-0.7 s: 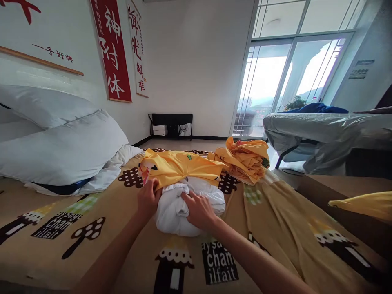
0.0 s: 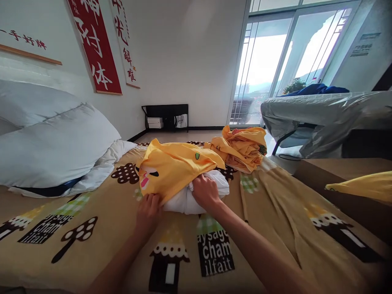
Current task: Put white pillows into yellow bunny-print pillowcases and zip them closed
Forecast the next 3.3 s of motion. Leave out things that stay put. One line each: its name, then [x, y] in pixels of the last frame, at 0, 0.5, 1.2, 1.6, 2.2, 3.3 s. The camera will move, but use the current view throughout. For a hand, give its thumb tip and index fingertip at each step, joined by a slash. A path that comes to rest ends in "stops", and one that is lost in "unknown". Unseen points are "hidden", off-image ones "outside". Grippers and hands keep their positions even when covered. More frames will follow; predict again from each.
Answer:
white pillow: [191, 194] [190, 189] [179, 207] [182, 208] [180, 208] [193, 198]
yellow bunny-print pillowcase: [175, 164] [171, 162] [162, 170] [162, 167] [154, 168] [162, 151]
left hand: [156, 200]/[160, 199] [152, 210]/[157, 211] [159, 185]/[157, 190] [156, 183]/[158, 181] [166, 187]/[173, 175] [179, 160]/[185, 156]
right hand: [196, 184]/[193, 184] [190, 184]/[186, 181] [174, 228]/[167, 203] [205, 194]/[208, 184] [212, 196]/[207, 199] [172, 164]/[172, 169]

